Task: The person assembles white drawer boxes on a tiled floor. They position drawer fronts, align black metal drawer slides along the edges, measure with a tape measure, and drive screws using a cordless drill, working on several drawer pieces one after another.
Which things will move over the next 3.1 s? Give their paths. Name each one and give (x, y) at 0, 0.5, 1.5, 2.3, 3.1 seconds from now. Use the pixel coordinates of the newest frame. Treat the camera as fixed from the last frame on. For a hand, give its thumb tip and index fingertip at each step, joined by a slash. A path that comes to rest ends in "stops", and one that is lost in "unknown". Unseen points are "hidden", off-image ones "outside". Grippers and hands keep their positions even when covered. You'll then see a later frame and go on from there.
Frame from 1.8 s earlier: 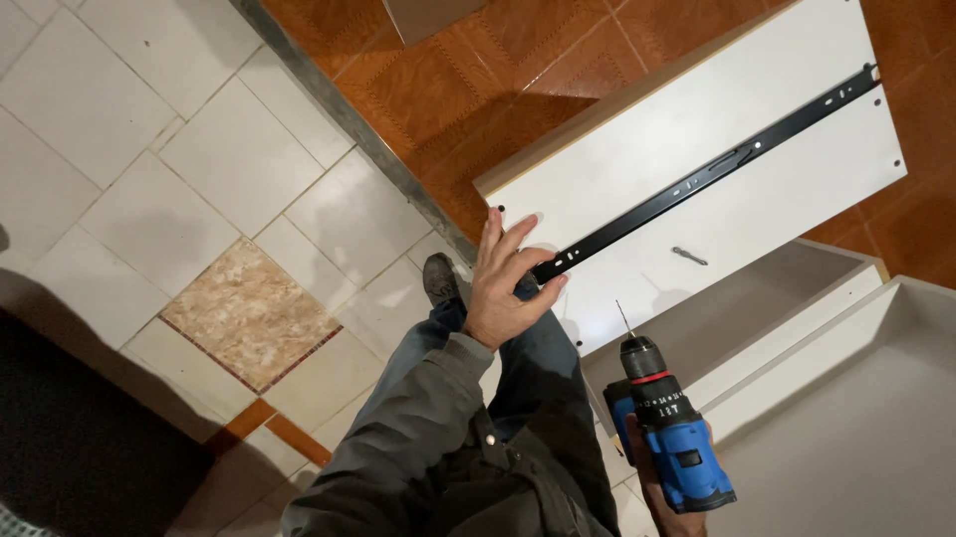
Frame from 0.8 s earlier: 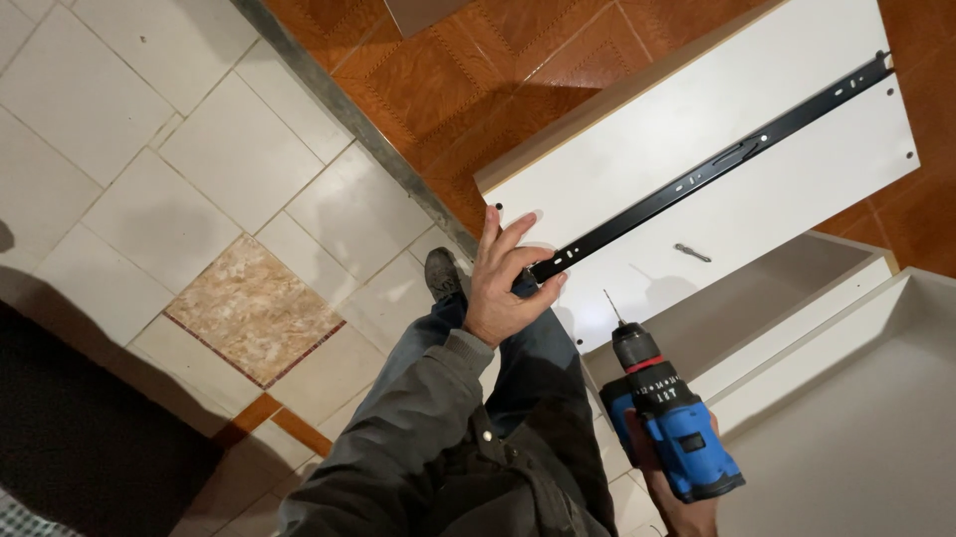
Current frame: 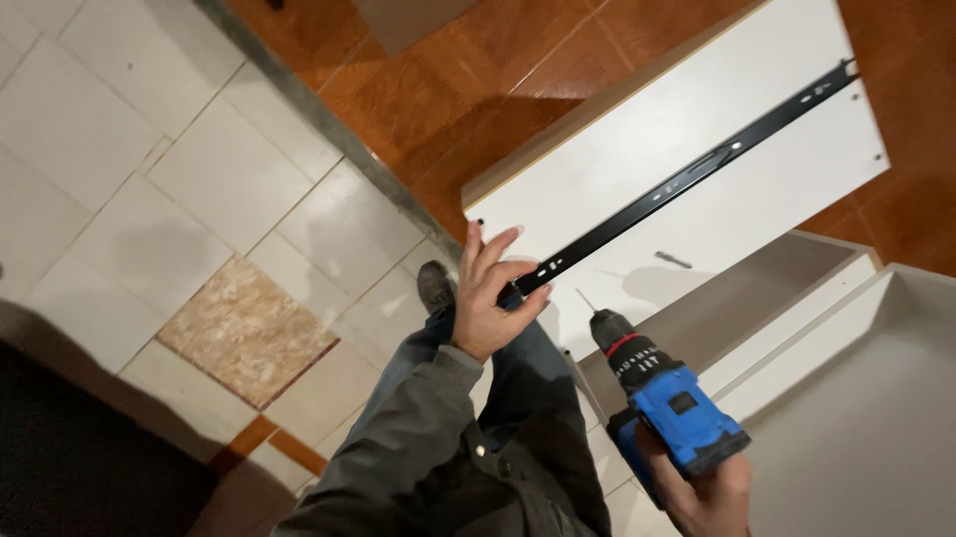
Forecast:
blue cordless drill: (672, 403) (658, 350) (651, 334) (650, 312) (645, 287)
thin drill bit: (586, 300) (574, 273) (571, 263) (569, 263) hidden
right hand: (653, 440)/(669, 410) (643, 399)/(649, 384) (643, 387)/(640, 370) (651, 376)/(675, 364) (662, 349)/(687, 324)

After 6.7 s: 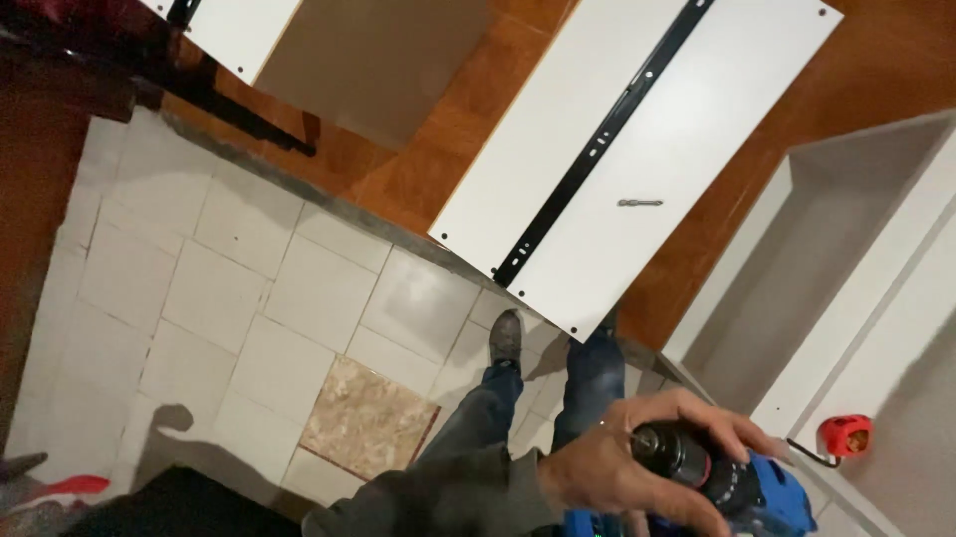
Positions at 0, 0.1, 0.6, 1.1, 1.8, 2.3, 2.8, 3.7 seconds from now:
blue cordless drill: (739, 489) (722, 464) (722, 428) (774, 466) (787, 526) (669, 475) (654, 465) (608, 435)
thin drill bit: hidden hidden (731, 364) outside outside outside stops
metal screwdriver bit: (639, 203) (639, 203) (639, 203) (639, 203) (639, 203) (639, 203) (668, 242) (730, 326)
left hand: (711, 510)/(715, 450) (725, 488)/(713, 443) (790, 394)/(766, 386) (815, 366)/(814, 377) (841, 376)/(844, 369) (766, 268)/(782, 262) (569, 171)/(568, 166) (694, 268)/(704, 304)
right hand: (782, 485)/(725, 489) (723, 464)/(671, 465) (675, 432)/(633, 438) (759, 459)/(736, 427) (751, 500)/(751, 502) (572, 516)/(564, 516) unknown

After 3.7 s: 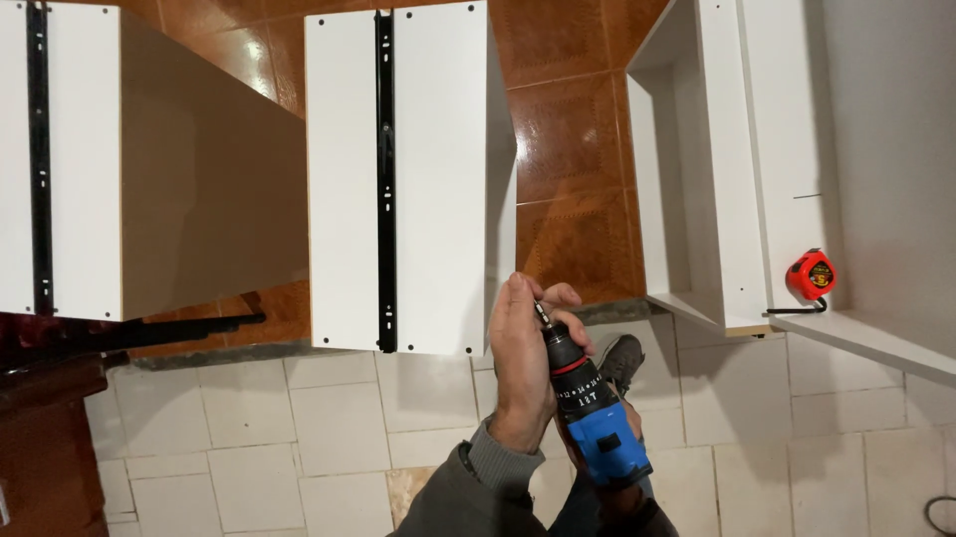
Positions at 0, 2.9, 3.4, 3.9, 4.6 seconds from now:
blue cordless drill: (595, 425) (520, 362) (566, 412) (554, 411) (522, 409)
metal screwdriver bit: (541, 312) (526, 297) (567, 342) (522, 346) (427, 354)
small screw: hidden hidden hidden (740, 277) (417, 349)
left hand: (510, 275)/(539, 295) (912, 332)/(892, 323) (953, 355)/(927, 347) (756, 311)/(766, 309) (406, 351)/(422, 348)
right hand: (539, 445)/(557, 442) (536, 382)/(537, 360) (571, 437)/(578, 415) unknown

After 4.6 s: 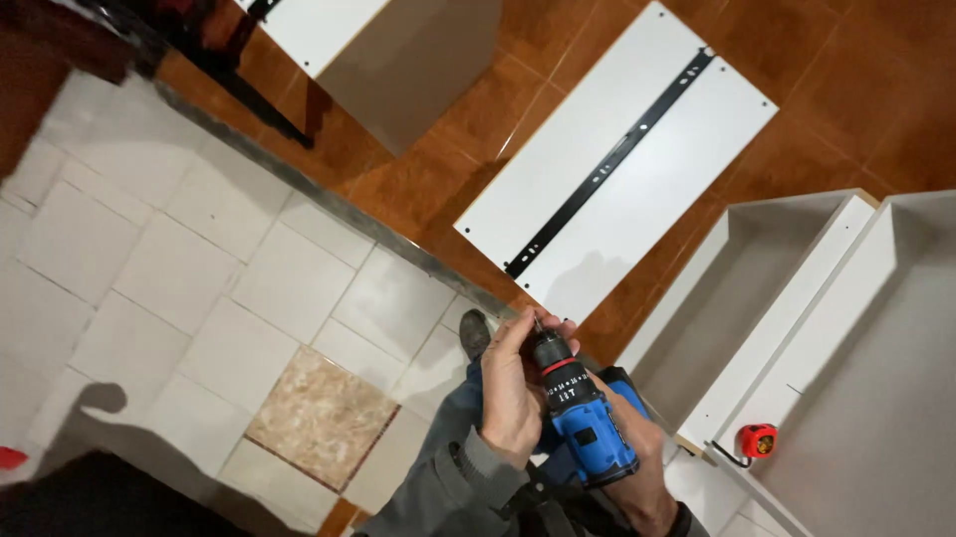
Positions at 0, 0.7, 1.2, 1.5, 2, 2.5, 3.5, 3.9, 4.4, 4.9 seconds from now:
blue cordless drill: (583, 418) (536, 292) (531, 275) (533, 275) (529, 259) (530, 252) (527, 246) (521, 241) (539, 252) (599, 361)
metal screwdriver bit: (538, 324) (479, 238) (473, 230) (476, 234) (470, 227) (466, 229) hidden hidden (483, 232) hidden
white drawer box: (615, 164) (615, 164) (615, 164) (615, 164) (615, 164) (615, 164) (615, 164) (615, 164) (615, 164) (539, 118)
black metal drawer slide: (609, 164) (609, 164) (609, 164) (609, 164) (509, 119) (512, 129) (515, 143) (519, 140) (529, 136) (548, 120)
small screw: (535, 315) (479, 236) (471, 227) (471, 231) (464, 225) (460, 227) hidden hidden hidden hidden
left hand: (526, 309)/(539, 317) (473, 248)/(486, 244) (466, 250)/(477, 235) (467, 249)/(479, 236) (475, 249)/(456, 230) (479, 255)/(458, 237) (477, 258)/(461, 243) (481, 258)/(465, 242) (473, 268)/(443, 241) (460, 262)/(460, 243)
right hand: (581, 417)/(587, 371) (558, 319)/(540, 257) (554, 303)/(533, 241) (558, 295)/(537, 241) (551, 280)/(524, 232) (549, 270)/(532, 236) (558, 262)/(557, 230) (548, 253)/(549, 226) (575, 272)/(561, 233) (592, 388)/(607, 376)

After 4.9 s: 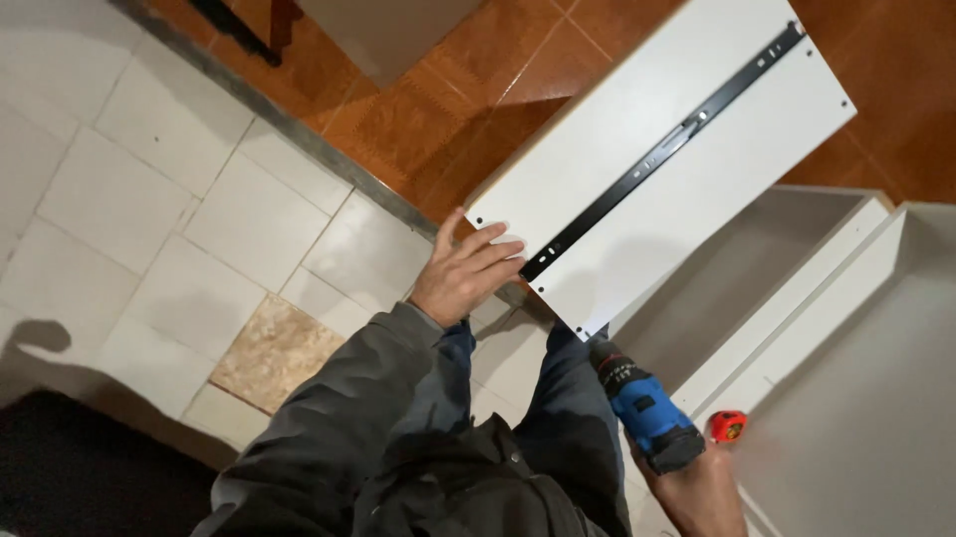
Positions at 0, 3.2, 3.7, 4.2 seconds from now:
blue cordless drill: (642, 409) hidden (631, 483) (721, 503)
metal screwdriver bit: hidden hidden (678, 383) (676, 419)
white drawer box: (660, 157) (570, 186) (557, 77) (557, 77)
black metal drawer slide: (662, 152) (655, 124) (668, 132) (668, 132)
left hand: (514, 282)/(520, 262) (670, 116)/(675, 81) (706, 343)/(713, 293) (765, 532)/(776, 501)

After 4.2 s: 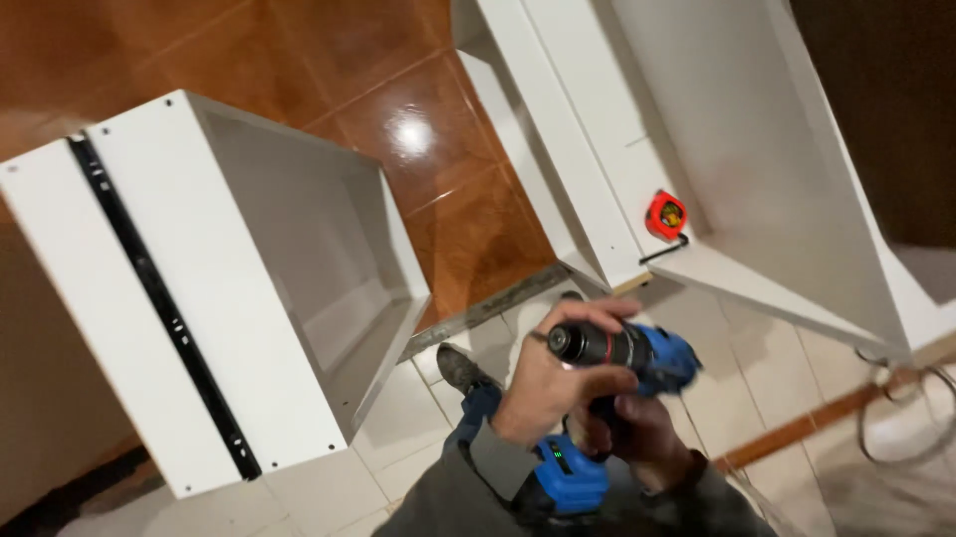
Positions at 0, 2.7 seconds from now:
metal screwdriver bit: (538, 337) (612, 165)
left hand: (626, 375)/(605, 333) (579, 188)/(584, 180)

